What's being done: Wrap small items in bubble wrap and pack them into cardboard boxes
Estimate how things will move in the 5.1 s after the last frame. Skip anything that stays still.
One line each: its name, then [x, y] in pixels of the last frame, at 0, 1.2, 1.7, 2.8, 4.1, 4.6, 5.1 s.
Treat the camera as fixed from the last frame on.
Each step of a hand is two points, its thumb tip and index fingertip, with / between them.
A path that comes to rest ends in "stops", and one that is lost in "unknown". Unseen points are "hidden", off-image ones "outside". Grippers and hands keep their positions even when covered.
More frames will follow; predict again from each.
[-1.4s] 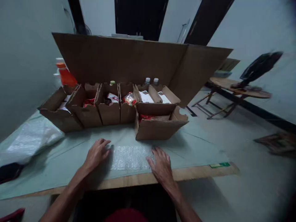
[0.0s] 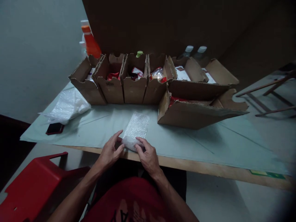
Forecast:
bubble wrap sheet: [136, 131] [138, 128] [137, 133] [177, 151] [181, 109] hidden hidden
cardboard box with red snack packets: [197, 107] [197, 107] [197, 107] [197, 107] [197, 107] [196, 108] [153, 114]
left hand: [123, 145]/[122, 131] [129, 132]/[130, 128] [128, 133]/[130, 127] [165, 125]/[167, 107] [173, 118]/[178, 113] [179, 111]/[171, 98] [138, 128]/[130, 125]
right hand: [137, 144]/[135, 138] [139, 143]/[135, 138] [139, 142]/[136, 134] [181, 148]/[181, 149] [187, 103]/[180, 100] [215, 117]/[213, 112] [177, 128]/[177, 121]

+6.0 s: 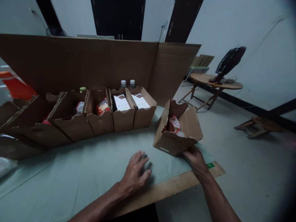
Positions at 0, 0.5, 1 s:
cardboard box with red snack packets: [177, 131] [168, 112] [163, 107]
left hand: [149, 170]/[151, 158] [139, 167]/[143, 162] [138, 169]/[143, 164]
right hand: [180, 145]/[178, 138] [166, 127]/[166, 122] [164, 121]/[163, 116]

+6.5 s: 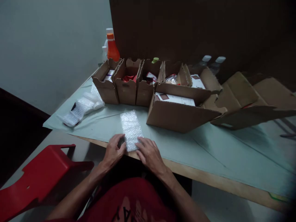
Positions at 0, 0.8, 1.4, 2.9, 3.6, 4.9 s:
bubble wrap sheet: [131, 130] [161, 150] [160, 152] [159, 153] [159, 153] [137, 131]
left hand: [124, 142]/[126, 136] [144, 133]/[145, 126] [143, 136]/[144, 124] [137, 150]/[137, 152] [140, 141]/[138, 141] [128, 144]/[132, 139]
right hand: [140, 149]/[134, 145] [185, 144]/[184, 146] [184, 142]/[183, 141] [180, 165]/[177, 166] [177, 155]/[176, 152] [148, 152]/[151, 135]

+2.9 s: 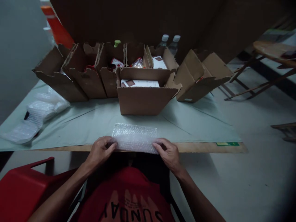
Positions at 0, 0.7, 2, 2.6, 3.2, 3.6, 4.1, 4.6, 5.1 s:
bubble wrap sheet: [135, 138] [136, 138] [111, 123] [113, 122] [108, 127] [108, 124] [113, 126] [128, 144] [156, 116]
left hand: [114, 142]/[115, 143] [117, 132]/[115, 133] [104, 139]/[107, 132] [104, 131]/[103, 120] [103, 132]/[105, 125] [102, 121]/[101, 116] [111, 131]/[112, 129] [125, 148]/[127, 142] [114, 112]/[117, 112]
right hand: [154, 143]/[153, 144] [152, 135]/[151, 133] [124, 140]/[124, 123] [123, 132]/[117, 122] [114, 128]/[109, 126] [111, 123]/[110, 115] [118, 130]/[119, 124] [132, 140]/[131, 134] [166, 117]/[165, 112]

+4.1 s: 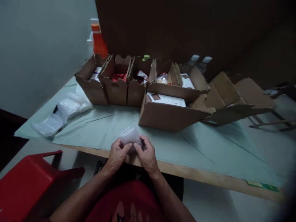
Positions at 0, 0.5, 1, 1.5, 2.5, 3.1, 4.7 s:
bubble wrap sheet: [130, 138] [145, 161] [189, 142] [206, 101] hidden hidden [205, 150]
cardboard box with white carton: [172, 109] [172, 109] [172, 109] [172, 109] [172, 109] [172, 109] [186, 146]
left hand: [130, 143]/[129, 141] [142, 165]/[142, 158] [136, 125]/[136, 124] [137, 118]/[138, 118] [138, 118]/[140, 118] [139, 120]/[140, 119] [154, 147]/[150, 143]
right hand: [136, 143]/[136, 136] [150, 158]/[149, 151] [202, 147]/[199, 140] [216, 100]/[219, 98] [189, 110]/[186, 105] [198, 107]/[201, 111] [196, 170]/[198, 156]

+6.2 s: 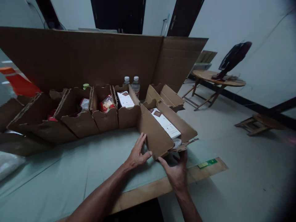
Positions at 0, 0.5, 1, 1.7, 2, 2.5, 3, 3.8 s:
bubble wrap sheet: [177, 142] [170, 137] hidden hidden hidden hidden hidden hidden
cardboard box with white carton: [166, 130] [160, 125] [145, 106] stops
cardboard box with white carton: [127, 107] [127, 107] [127, 107] [127, 107] [129, 117] [156, 161] [92, 139] [99, 136]
left hand: [152, 153]/[146, 135] [152, 155]/[147, 136] [146, 150]/[141, 136] [145, 147]/[141, 136] [129, 156]/[125, 145] [126, 169]/[118, 146] [80, 163]/[60, 153] [80, 158]/[76, 150]
right hand: [159, 155]/[180, 143] [156, 146]/[174, 136] [147, 133]/[149, 125] [130, 118]/[129, 107] [136, 127]/[133, 125] [189, 193]/[194, 167] [121, 153]/[121, 136] [118, 152]/[119, 140]

